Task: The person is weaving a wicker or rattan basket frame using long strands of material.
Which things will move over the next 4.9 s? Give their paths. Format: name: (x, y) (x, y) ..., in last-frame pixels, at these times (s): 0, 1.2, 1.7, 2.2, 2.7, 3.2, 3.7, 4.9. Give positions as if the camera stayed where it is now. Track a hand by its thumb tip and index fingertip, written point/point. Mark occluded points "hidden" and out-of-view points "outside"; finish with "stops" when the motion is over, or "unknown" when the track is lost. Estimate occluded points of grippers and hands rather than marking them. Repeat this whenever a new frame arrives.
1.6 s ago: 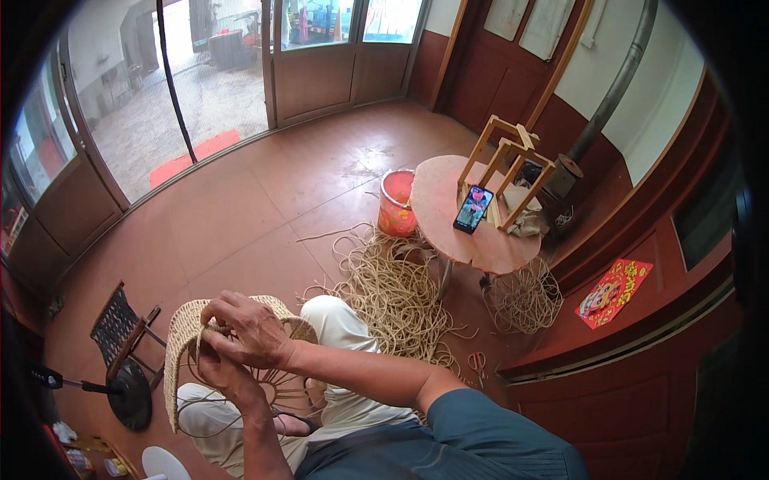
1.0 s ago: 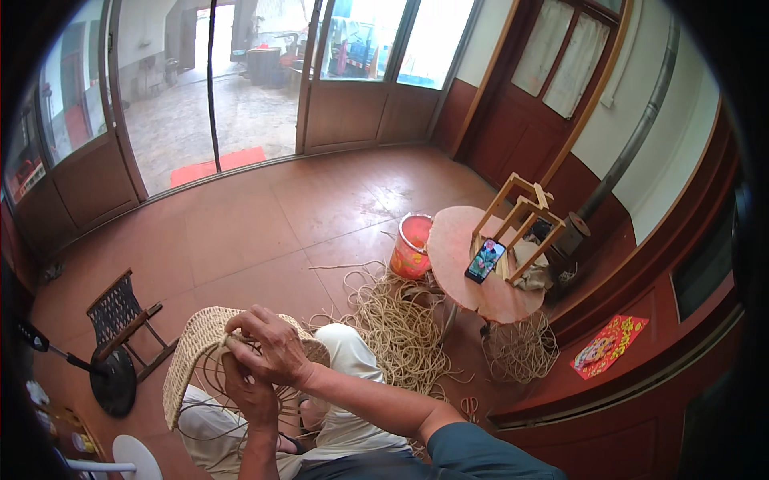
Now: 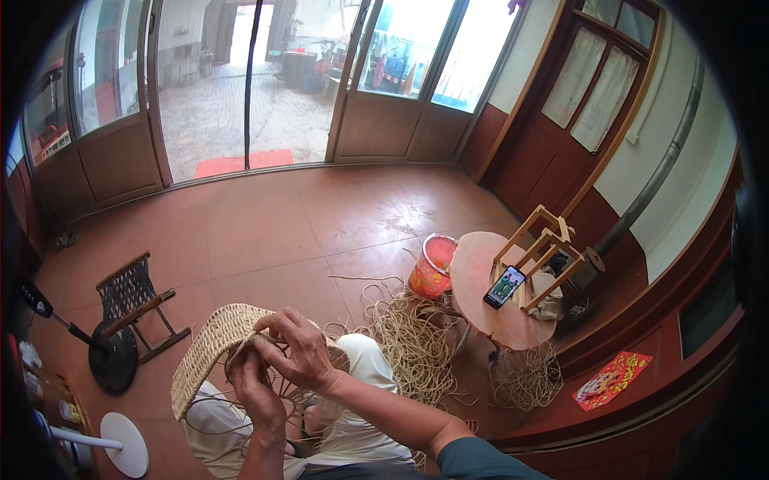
left hand: (243, 353)/(248, 339) (262, 389)/(259, 397) (268, 396)/(263, 387) (262, 407)/(262, 373) (262, 406)/(264, 388) (262, 393)/(263, 381) (259, 349)/(256, 347) (268, 358)/(263, 361)
right hand: (259, 340)/(261, 327) (254, 340)/(258, 321) (264, 328)/(269, 305) (299, 406)/(297, 397) (286, 430)/(279, 400) (278, 409)/(268, 402) (282, 386)/(274, 386) (282, 307)/(287, 304)

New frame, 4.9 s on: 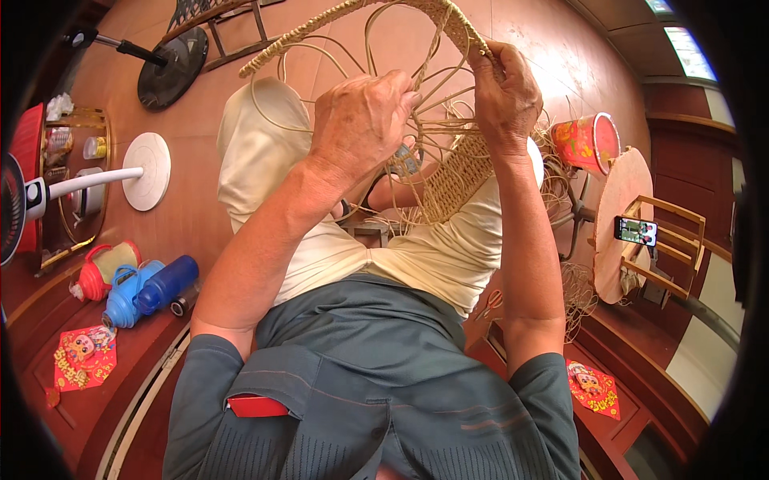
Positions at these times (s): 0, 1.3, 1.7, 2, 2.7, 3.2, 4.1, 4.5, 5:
woven basket frame with flower-shaped wire base: (390, 108) (407, 108) (400, 114) (393, 117) (386, 118) (372, 107) (382, 104) stops
long tan weaving strand: hidden hidden hidden hidden hidden hidden hidden (491, 226) (488, 205)
left hand: (419, 95)/(404, 95) (420, 95)/(408, 95) (417, 105)/(408, 98) (402, 116)/(405, 90) (379, 114)/(394, 93) (322, 133)/(325, 130) (286, 120)/(289, 118) (339, 131)/(341, 128) (462, 259)/(470, 207)
right hand: (475, 48)/(480, 49) (502, 43)/(498, 46) (509, 63)/(508, 53) (461, 137)/(467, 123) (458, 132)/(463, 118) (542, 162)/(546, 156) (450, 221)/(455, 217) (500, 220)/(502, 217) (521, 232)/(500, 164)

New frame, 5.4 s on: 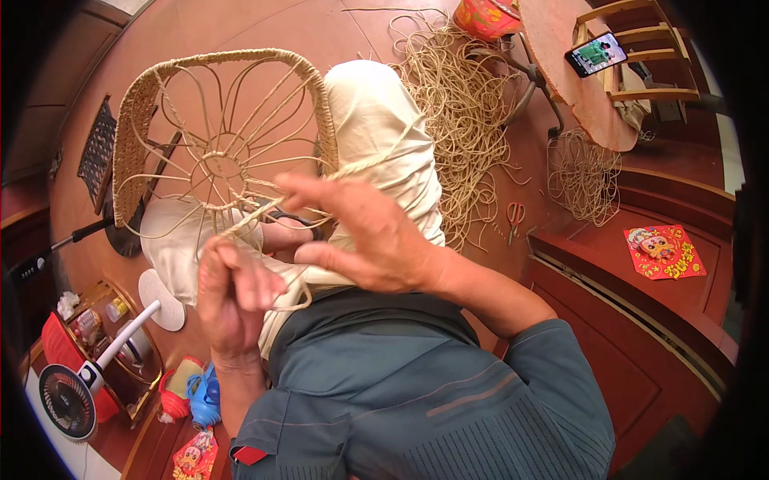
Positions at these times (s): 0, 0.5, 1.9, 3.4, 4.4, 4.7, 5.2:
long tan weaving strand: (267, 209) (233, 178) (259, 203) (253, 214) (258, 297) (286, 267) (213, 279)
left hand: (208, 249)/(237, 254) (95, 297)/(101, 291) (147, 272)/(159, 277) (88, 316)/(91, 310) (160, 268)/(142, 223) (219, 284)/(224, 268) (155, 308)/(160, 315)
right hand: (305, 252)/(289, 174) (417, 119)/(427, 121) (422, 126)/(425, 116) (436, 154)/(429, 118) (296, 220)/(302, 196) (264, 257)/(273, 236) (294, 243)/(300, 228)

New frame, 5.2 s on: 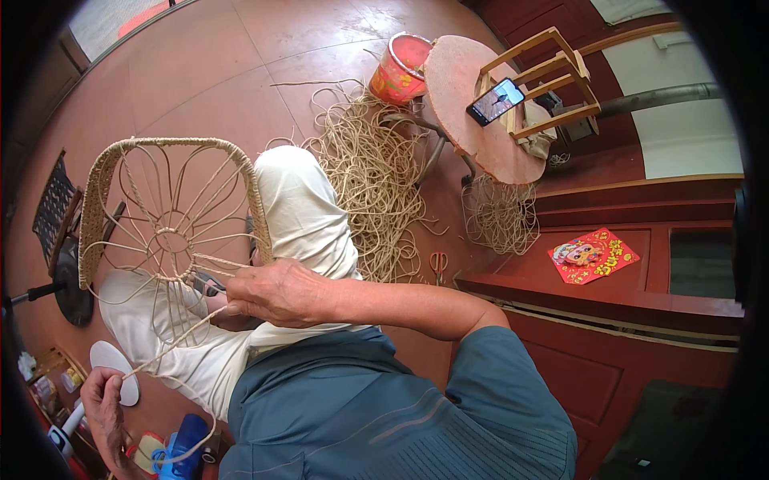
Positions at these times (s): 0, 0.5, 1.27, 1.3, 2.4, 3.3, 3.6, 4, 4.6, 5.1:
long tan weaving strand: (168, 347) (168, 352) (226, 312) (222, 311) (174, 292) (164, 268) (166, 284) (165, 277) (172, 273) (174, 267)
left hand: (115, 376)/(121, 383) (108, 361)/(103, 355) (212, 322)/(210, 311) (208, 319)/(207, 310) (168, 307)/(176, 306) (136, 248)/(145, 234) (139, 245)/(142, 232) (153, 242)/(151, 229) (157, 229)/(156, 225) (162, 232)/(161, 221)
right hand: (236, 311)/(240, 298) (230, 319)/(236, 307) (231, 288)/(232, 279) (227, 278)/(227, 270) (202, 263)/(193, 262) (185, 280)/(178, 273) (178, 285)/(179, 278) (173, 283)/(176, 275) (175, 284)/(176, 275) (179, 280)/(178, 271)

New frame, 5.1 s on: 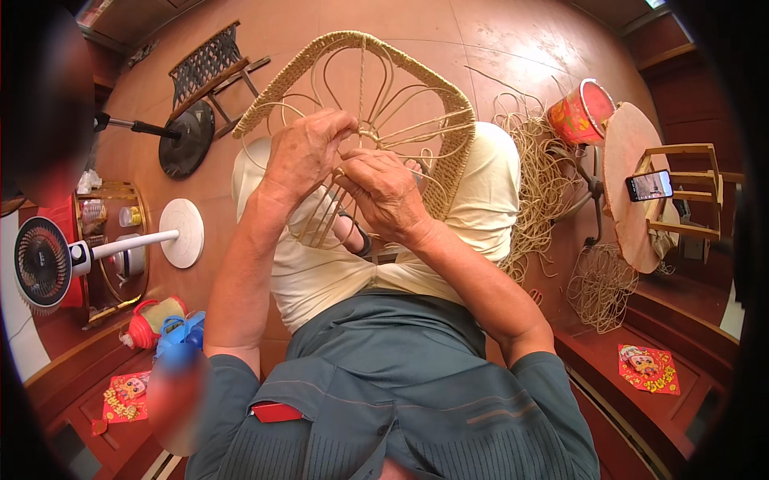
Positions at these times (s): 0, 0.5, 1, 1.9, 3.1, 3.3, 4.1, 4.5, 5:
long tan weaving strand: (338, 172) (314, 171) (334, 178) (304, 113) (318, 115) (320, 115) (308, 120) (292, 151) (294, 152)
left hand: (340, 136)/(344, 126) (323, 143)/(325, 134) (338, 136)/(341, 131) (332, 139)/(326, 134) (318, 117)/(320, 116) (318, 111)/(316, 113) (314, 132)/(312, 111) (338, 157)/(339, 139) (338, 144)/(353, 152)
right hand: (338, 186)/(343, 177) (322, 183)/(321, 173) (351, 192)/(338, 177) (313, 119)/(319, 114) (346, 147)/(339, 133) (349, 148)/(337, 134) (339, 147)/(339, 135) (328, 158)/(330, 132) (334, 148)/(336, 134)

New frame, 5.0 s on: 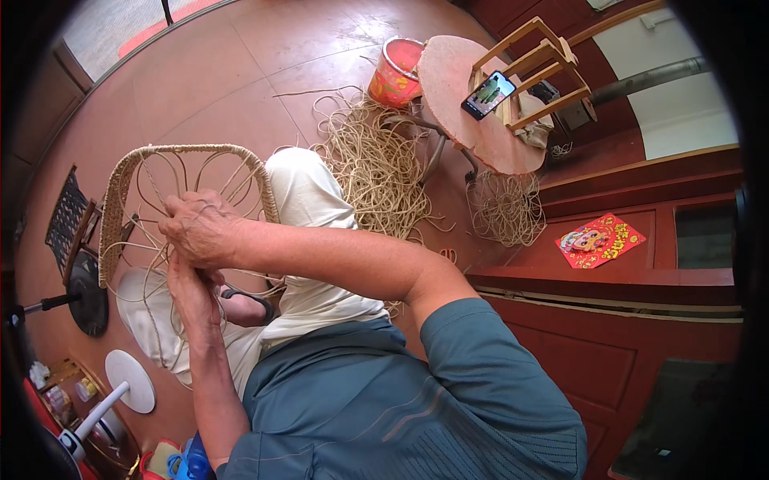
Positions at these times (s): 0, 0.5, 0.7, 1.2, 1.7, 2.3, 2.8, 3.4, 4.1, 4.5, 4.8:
long tan weaving strand: (151, 266) (151, 268) (148, 279) (163, 244) (153, 276) (159, 258) (161, 252) (154, 266) (165, 246) (153, 271) (163, 249)
left hand: (179, 240)/(195, 239) (188, 242)/(209, 257) (175, 245)/(197, 258) (142, 248)/(165, 240) (202, 243)/(195, 226) (180, 250)/(194, 261) (136, 254)/(153, 257) (187, 243)/(196, 235) (180, 249)/(194, 265) (181, 245)/(197, 263) (154, 252)/(161, 253)
right hand: (178, 245)/(175, 231) (189, 225)/(182, 217) (186, 234)/(177, 222) (179, 228)/(179, 219) (192, 227)/(182, 223) (191, 235)/(187, 228) (171, 236)/(177, 232) (177, 243)/(181, 236) (190, 242)/(184, 231) (187, 237)/(185, 229) (182, 237)/(184, 229)

